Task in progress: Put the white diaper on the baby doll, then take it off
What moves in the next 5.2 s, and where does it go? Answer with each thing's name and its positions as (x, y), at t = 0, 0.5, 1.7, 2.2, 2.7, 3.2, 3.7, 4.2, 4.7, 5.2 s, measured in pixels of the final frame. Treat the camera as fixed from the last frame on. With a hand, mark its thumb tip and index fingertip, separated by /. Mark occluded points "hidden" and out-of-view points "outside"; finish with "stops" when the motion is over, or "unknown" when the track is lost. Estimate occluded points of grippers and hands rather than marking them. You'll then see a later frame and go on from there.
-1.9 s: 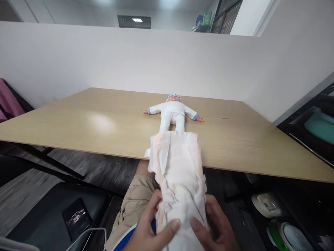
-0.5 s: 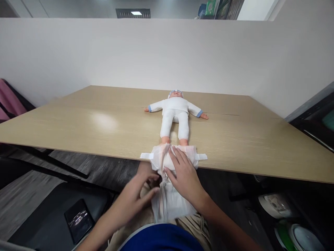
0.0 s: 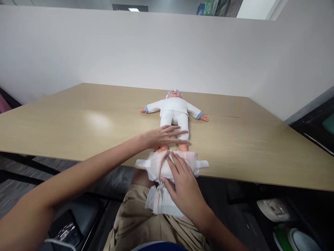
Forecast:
baby doll in white outfit: (174, 112) (175, 109) (179, 97) (171, 101) (173, 109) stops
white diaper: (170, 180) (171, 178) hidden (171, 133) (171, 133) (171, 133) (171, 133) (174, 115) (174, 121) (175, 126)
left hand: (160, 141)/(186, 142) (185, 136)/(195, 134) (186, 92)/(190, 95) (181, 113)/(188, 103) (165, 130)/(170, 122) (149, 135)/(162, 134) (161, 138)/(162, 134) (166, 99)/(164, 103) (167, 105)/(166, 110) (185, 107)/(182, 108)

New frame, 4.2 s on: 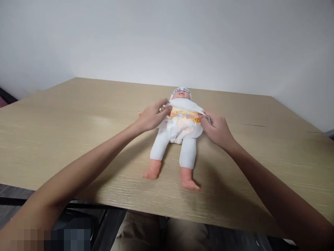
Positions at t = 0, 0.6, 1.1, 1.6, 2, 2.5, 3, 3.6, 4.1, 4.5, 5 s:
white diaper: (182, 125) (180, 131) (182, 137) (179, 140) (179, 139) (178, 140) (178, 131) (178, 136) (178, 135) (179, 135) (174, 132)
left hand: (171, 107)/(168, 111) (172, 112)/(171, 117) (198, 118)/(192, 118) (201, 133)/(198, 122) (200, 132)/(197, 121) (199, 134)/(199, 114) (159, 121)/(159, 120) (152, 125)/(143, 129) (174, 106)/(170, 117) (170, 113)/(166, 116) (166, 122)/(166, 122)
right hand: (200, 114)/(199, 121) (194, 116)/(192, 123) (204, 134)/(207, 136) (203, 134)/(212, 140) (201, 120)/(207, 128) (197, 131)/(192, 121) (195, 133)/(191, 119) (165, 120)/(166, 121) (166, 116)/(168, 103) (171, 114)/(168, 106) (178, 127)/(176, 122)

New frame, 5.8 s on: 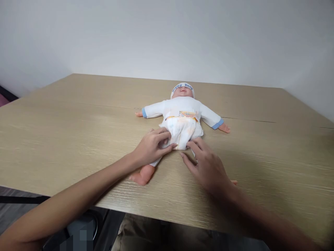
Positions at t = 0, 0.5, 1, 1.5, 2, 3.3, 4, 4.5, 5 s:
baby doll in white outfit: (182, 118) (182, 118) (182, 118) (182, 118) (182, 118) (183, 123) (218, 160) outside outside
white diaper: (182, 130) (182, 131) (181, 132) (181, 132) (181, 132) (183, 134) (233, 177) outside outside
left hand: (177, 144)/(166, 146) (175, 144)/(166, 145) (173, 140)/(163, 130) (173, 136)/(174, 136) (171, 131)/(169, 135) (160, 114)/(158, 105) (154, 151)/(145, 137) outside outside
right hand: (185, 152)/(185, 150) (183, 152)/(186, 147) (191, 144)/(196, 143) (188, 142)/(190, 147) (190, 140)/(193, 146) (204, 118)/(207, 109) (229, 126)/(225, 114) outside outside

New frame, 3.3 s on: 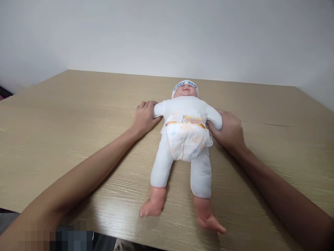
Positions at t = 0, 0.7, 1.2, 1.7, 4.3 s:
baby doll in white outfit: (186, 127) (232, 181) outside outside outside
white diaper: (186, 139) (250, 203) hidden outside outside
left hand: (160, 116)/(158, 106) (152, 169)/(141, 151) outside outside unknown
right hand: (210, 122)/(214, 111) (244, 136)/(238, 120) outside outside outside

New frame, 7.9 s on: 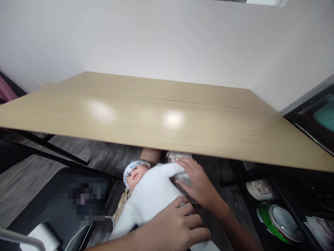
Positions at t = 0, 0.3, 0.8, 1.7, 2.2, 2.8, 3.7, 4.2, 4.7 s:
baby doll in white outfit: (166, 208) (166, 213) (165, 227) (185, 160) (177, 120) (176, 105) (177, 105) (175, 99) (175, 99)
left hand: outside/(209, 232) (166, 244)/(173, 235) (129, 224)/(131, 201) (152, 135)/(148, 130) (155, 110)/(150, 109) (156, 98)/(152, 94) (155, 98)/(153, 94) unknown
right hand: (180, 177)/(175, 161) (169, 175)/(165, 173) (181, 182)/(173, 176) (210, 142)/(210, 138) (195, 113)/(198, 115) (192, 102)/(195, 101) (193, 103)/(195, 100) (206, 154)/(202, 144) (187, 170)/(187, 172)

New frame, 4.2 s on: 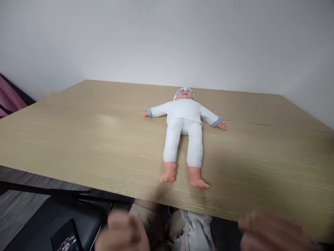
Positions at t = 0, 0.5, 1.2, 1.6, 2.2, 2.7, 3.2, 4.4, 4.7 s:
baby doll in white outfit: (184, 119) (184, 119) (184, 119) (184, 119) (184, 119) (184, 119) (185, 121) (193, 105) (192, 108)
white diaper: (190, 230) (191, 236) outside outside (175, 250) (172, 222) (172, 217) (178, 157) (179, 147)
right hand: (239, 231)/(233, 217) (202, 229)/(200, 220) outside outside (167, 214)/(169, 186) (169, 215)/(168, 188) (169, 210)/(168, 183) unknown

